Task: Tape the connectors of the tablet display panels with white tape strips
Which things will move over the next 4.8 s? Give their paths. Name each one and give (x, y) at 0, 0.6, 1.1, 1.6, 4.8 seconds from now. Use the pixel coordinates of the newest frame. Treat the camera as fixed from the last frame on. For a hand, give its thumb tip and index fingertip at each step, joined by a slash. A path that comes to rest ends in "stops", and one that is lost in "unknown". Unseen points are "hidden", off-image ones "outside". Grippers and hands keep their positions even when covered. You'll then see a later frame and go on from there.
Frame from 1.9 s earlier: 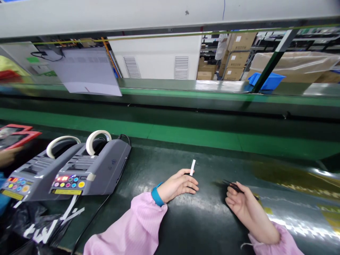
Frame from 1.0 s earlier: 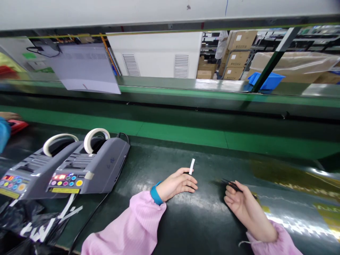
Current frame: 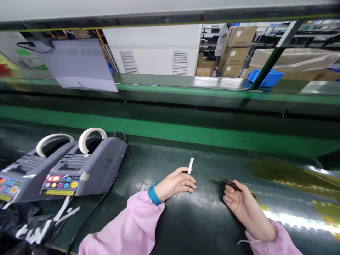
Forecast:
black tweezers: (233, 185) (234, 184) (238, 191) (242, 194) (287, 159)
right hand: (232, 179)/(233, 186) (235, 178)/(233, 184) (231, 186)/(230, 186) (233, 188)/(233, 191) (314, 159)/(283, 151)

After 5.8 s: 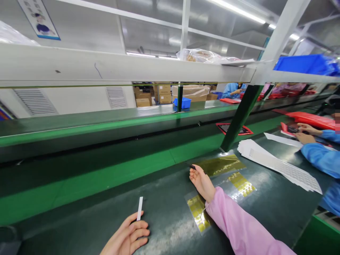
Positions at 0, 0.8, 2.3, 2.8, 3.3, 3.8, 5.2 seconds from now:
black tweezers: (193, 167) (195, 173) hidden (167, 157) (133, 220) (189, 218) (167, 230)
white tape strip: (140, 208) (140, 211) (143, 208) (122, 202) (100, 204) (78, 207) (118, 240)
tablet display panel on red bubble wrap: (234, 129) (234, 129) hidden (162, 158) (104, 241) (111, 253) (125, 217)
small yellow tape piece: hidden hidden hidden hidden hidden (164, 217) (146, 245)
left hand: (136, 223)/(144, 214) (137, 227)/(143, 218) (139, 219)/(146, 217) (157, 212)/(126, 196) unknown

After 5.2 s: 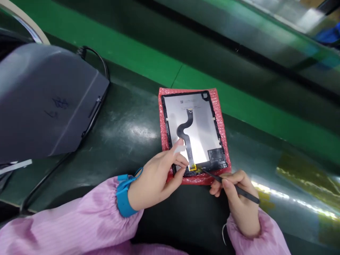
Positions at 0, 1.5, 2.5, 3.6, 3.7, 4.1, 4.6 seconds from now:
black tweezers: (229, 186) (226, 185) (226, 188) (227, 191) (228, 191) (259, 190) (267, 144)
white tape strip: (180, 148) (183, 147) (183, 147) (201, 188) (199, 185) (201, 161) (228, 142)
tablet display panel on red bubble wrap: (193, 134) (191, 129) (191, 129) (191, 129) (191, 129) (193, 137) (190, 141)
left hand: (180, 170)/(193, 160) (179, 167)/(192, 145) (179, 167)/(192, 149) (182, 175)/(203, 153) (183, 175)/(206, 155) (178, 169)/(203, 157) (170, 160)/(190, 147)
right hand: (224, 180)/(226, 186) (216, 184)/(221, 184) (214, 187)/(220, 185) (213, 186)/(216, 187) (215, 184)/(219, 186) (240, 185)/(239, 181) (216, 151)/(251, 156)

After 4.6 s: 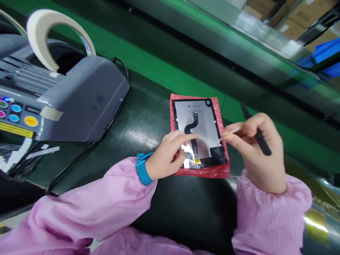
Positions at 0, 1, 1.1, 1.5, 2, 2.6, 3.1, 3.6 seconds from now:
black tweezers: (257, 132) (203, 124) (203, 124) (204, 120) (233, 123) (243, 108) (243, 95) (232, 213)
white tape strip: (229, 132) (184, 133) (185, 133) (186, 134) (187, 131) (204, 102) (213, 82) hidden
tablet display panel on red bubble wrap: (199, 134) (195, 134) (196, 134) (196, 134) (194, 134) (212, 103) (218, 86) (227, 78)
small yellow tape piece: (198, 162) (198, 162) (198, 162) (198, 162) (194, 160) (201, 124) (207, 95) (212, 89)
left hand: (180, 150)/(198, 139) (174, 143)/(186, 142) (177, 143)/(188, 143) (177, 143)/(189, 142) (174, 139)/(181, 126) (170, 138)/(179, 121) (167, 139)/(179, 125) (186, 148)/(197, 142)
right hand: (220, 138)/(246, 142) (185, 131)/(202, 128) (185, 131)/(201, 128) (183, 125)/(200, 121) (216, 122)/(228, 124) (230, 99)/(241, 108) (239, 88)/(245, 92) (228, 231)/(215, 203)

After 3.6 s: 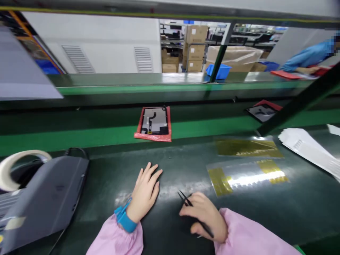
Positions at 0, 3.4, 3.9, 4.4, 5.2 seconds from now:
black tweezers: (194, 212) (216, 168) (229, 124) (224, 118) (201, 134)
tablet display panel on red bubble wrap: (264, 111) (264, 111) (232, 112) (224, 112) (171, 132)
right hand: (194, 230)/(182, 214) (205, 162)/(209, 166) (226, 128)/(223, 127) (217, 126)/(218, 122) (193, 131)/(198, 134)

